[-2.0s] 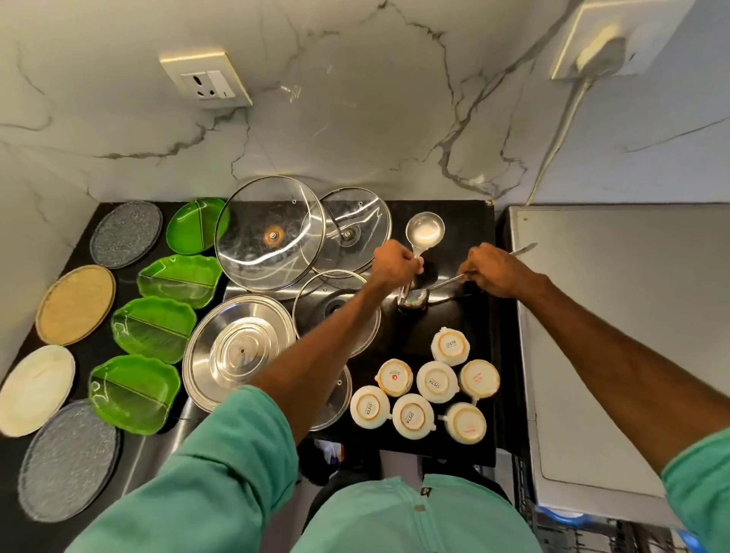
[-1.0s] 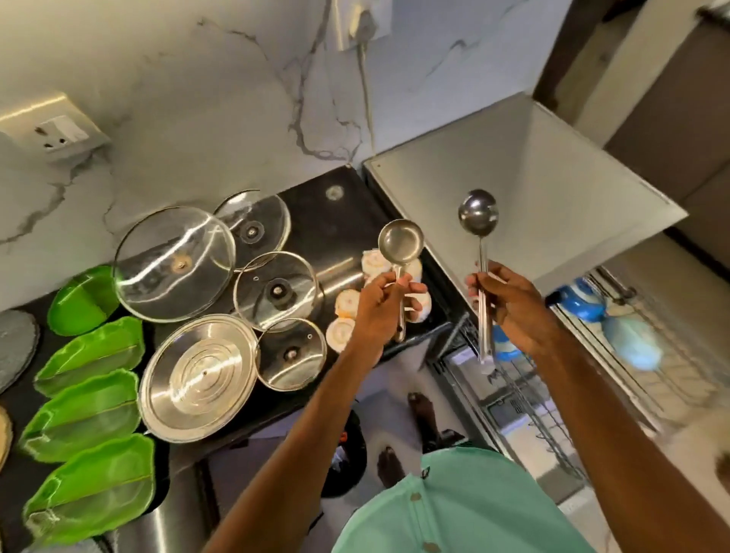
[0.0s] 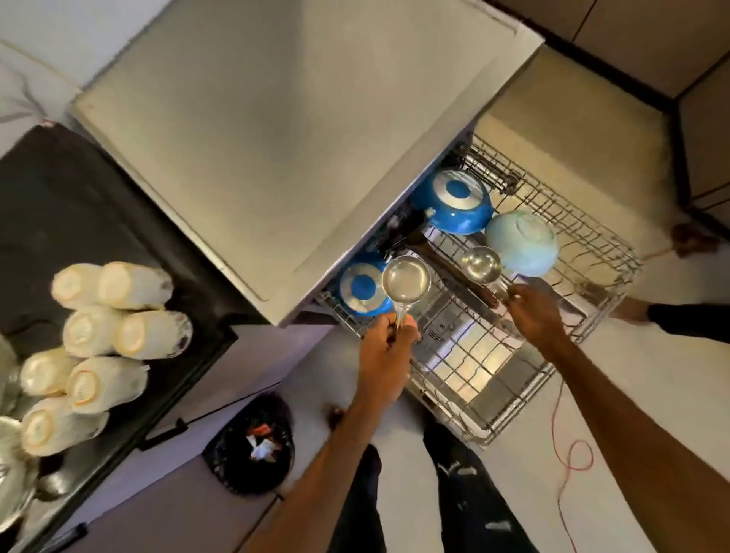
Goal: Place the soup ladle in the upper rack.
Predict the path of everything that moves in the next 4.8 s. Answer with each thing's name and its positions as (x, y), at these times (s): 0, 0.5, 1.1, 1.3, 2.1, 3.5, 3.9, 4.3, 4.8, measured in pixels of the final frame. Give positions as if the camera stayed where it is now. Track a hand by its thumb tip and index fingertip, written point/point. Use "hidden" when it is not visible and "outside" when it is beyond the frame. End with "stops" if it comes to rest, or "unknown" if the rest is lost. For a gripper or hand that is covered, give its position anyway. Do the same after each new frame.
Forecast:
steel soup ladle with wide bowl: (401, 303) (424, 286) (424, 288) (428, 289) (522, 307) (515, 317) stops
long steel ladle with small bowl: (504, 292) (471, 270) (466, 266) (467, 266) (474, 270) (463, 279) (464, 274) (469, 269) (468, 276)
left hand: (413, 321)/(412, 335) (435, 298)/(437, 303) (429, 297)/(434, 304) (433, 299)/(437, 306) (439, 282)/(437, 267) (445, 320)/(452, 319) (445, 326)/(453, 325) (445, 327)/(453, 326) (432, 324)/(440, 324)
right hand: (504, 294)/(502, 300) (469, 276)/(470, 264) (473, 282)/(472, 269) (476, 281)/(474, 272) (533, 321)/(531, 319) (471, 285)/(471, 268) (461, 282)/(465, 263) (478, 283)/(477, 268) (456, 304)/(457, 302)

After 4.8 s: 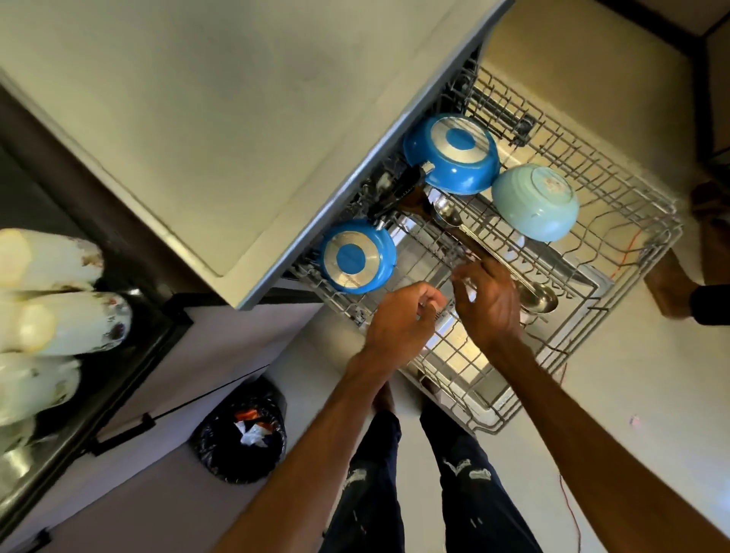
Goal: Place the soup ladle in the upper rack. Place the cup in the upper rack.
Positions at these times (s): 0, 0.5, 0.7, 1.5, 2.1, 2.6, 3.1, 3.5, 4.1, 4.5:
white cup with orange pattern: hidden outside outside outside outside (109, 436) (364, 326) (397, 274) (415, 286) (420, 281)
white floral cup: (71, 322) (71, 322) (71, 322) (60, 329) (81, 355) (364, 346) (450, 303) (444, 286) (447, 298) (439, 300)
left hand: (431, 301)/(440, 300) (68, 425)/(102, 406) outside outside outside (134, 480)/(76, 387) (378, 364)/(345, 287) (401, 296)/(389, 249) (407, 295)/(406, 270) (408, 297)/(409, 263)
right hand: (460, 275)/(461, 273) (144, 359)/(143, 346) outside (18, 380)/outside (48, 414)/(4, 344) (347, 396)/(344, 336) (445, 337)/(448, 282) (439, 309)/(439, 267) (440, 316)/(445, 284) (433, 317)/(435, 284)

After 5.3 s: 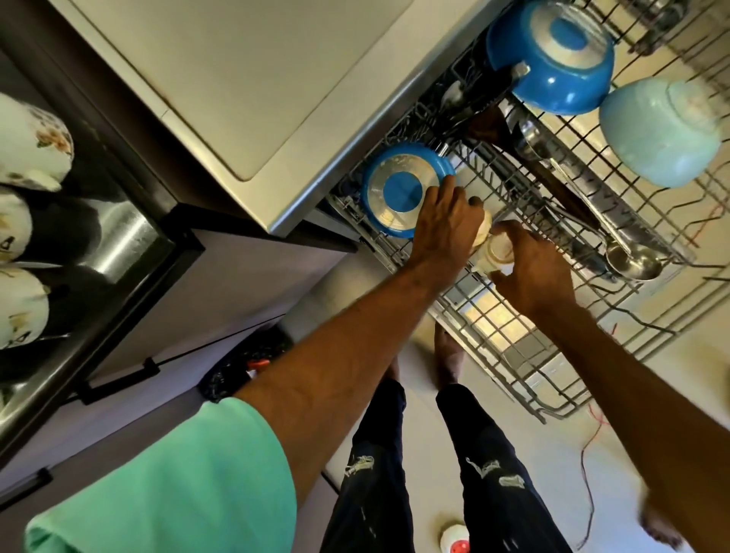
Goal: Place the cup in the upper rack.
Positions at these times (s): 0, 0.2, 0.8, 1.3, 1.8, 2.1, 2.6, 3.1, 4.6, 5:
white floral cup: outside outside outside outside outside outside outside (394, 390) (547, 290) (550, 284)
white floral cup: (21, 308) (21, 308) (21, 308) (21, 308) (3, 294) (35, 289) (31, 305) (523, 328) (608, 320) (570, 308)
left hand: (458, 242)/(454, 212) (457, 244)/(460, 204) (441, 266)/(450, 235) outside outside outside outside (458, 495)/(345, 314) (529, 311)/(535, 267) (525, 318)/(533, 265)
right hand: (490, 276)/(499, 231) (485, 276)/(508, 228) (466, 291)/(500, 228) (128, 368)/(128, 343) outside outside outside (469, 451)/(601, 352) (595, 357)/(649, 313) (558, 344)/(591, 298)

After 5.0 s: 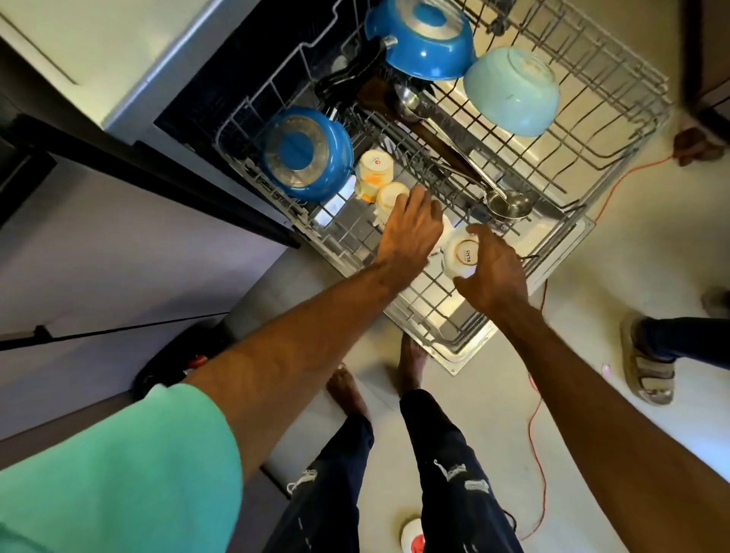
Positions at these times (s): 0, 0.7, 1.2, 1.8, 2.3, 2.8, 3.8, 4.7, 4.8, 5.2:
white floral cup: outside outside outside outside outside outside (394, 118) (391, 135) stops
white floral cup: outside outside outside outside outside (234, 150) (461, 142) (425, 147) (425, 142) (412, 153)
left hand: (421, 263)/(421, 211) (392, 263)/(409, 218) outside outside outside outside (407, 126)/(360, 71) (397, 142)/(372, 117) (395, 142)/(371, 117) (387, 147)/(377, 95)
right hand: (448, 280)/(469, 233) (426, 278)/(451, 228) outside outside outside (106, 198)/(170, 74) (437, 158)/(467, 111) (415, 167)/(427, 119) (411, 161)/(429, 112) (402, 172)/(410, 125)

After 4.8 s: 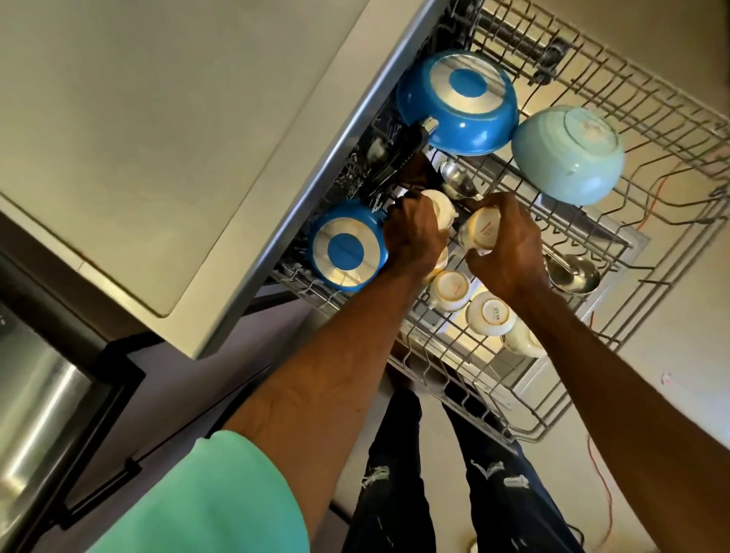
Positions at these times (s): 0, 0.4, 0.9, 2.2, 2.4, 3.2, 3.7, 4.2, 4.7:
white floral cup: (481, 229) (465, 236) (464, 242) stops
white floral cup: outside outside outside outside outside (491, 303) (531, 274) (511, 265) (513, 268)
left hand: (447, 229)/(417, 202) (438, 234)/(421, 179) (415, 224)/(400, 161) outside outside (355, 344)/(364, 296) (483, 292)/(467, 250) (478, 297)/(466, 269) (481, 302)/(469, 272)
right hand: (470, 254)/(487, 205) (459, 260)/(463, 213) (467, 271)/(471, 205) outside outside (433, 355)/(529, 281) (515, 299)/(545, 259) (500, 287)/(522, 244) (509, 289)/(527, 250)

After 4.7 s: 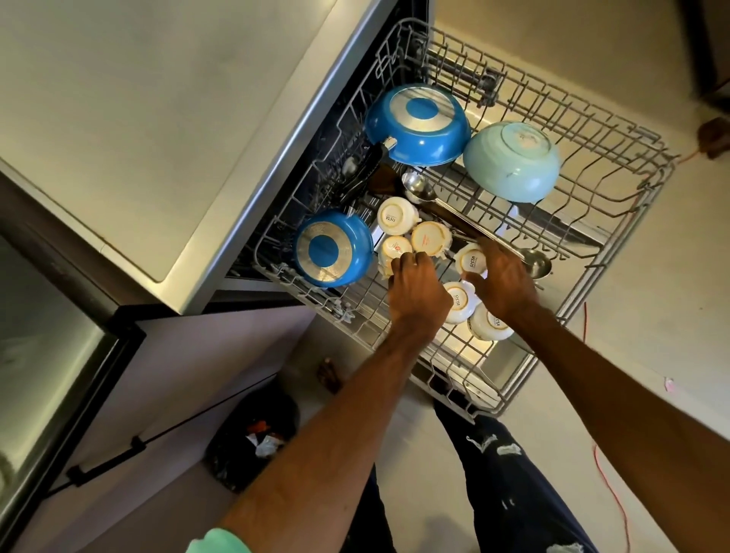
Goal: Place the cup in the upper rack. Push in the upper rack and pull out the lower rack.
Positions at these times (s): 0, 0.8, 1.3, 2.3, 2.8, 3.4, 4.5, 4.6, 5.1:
white floral cup: (472, 261) (294, 147) stops
upper wire dishwasher rack: (456, 219) (456, 219) (456, 215) (377, 149) (334, 134) (333, 156) stops
lower wire dishwasher rack: hidden hidden hidden hidden (370, 178) (370, 178) (380, 202) (395, 209) (442, 236)
left hand: (437, 287)/(426, 262) (581, 383)/(585, 384) (561, 326)/(563, 328) (405, 240)/(405, 234) (323, 193)/(327, 188) (361, 225)/(362, 219) (415, 254)/(412, 263) (434, 266)/(431, 272) (499, 315)/(499, 315)
right hand: (465, 277)/(479, 242) (622, 296)/(624, 288) (638, 233)/(615, 236) (462, 135)/(455, 147) (366, 92)/(381, 104) (398, 165)/(397, 170) (428, 239)/(434, 242) (447, 251)/(445, 249) (516, 299)/(516, 296)

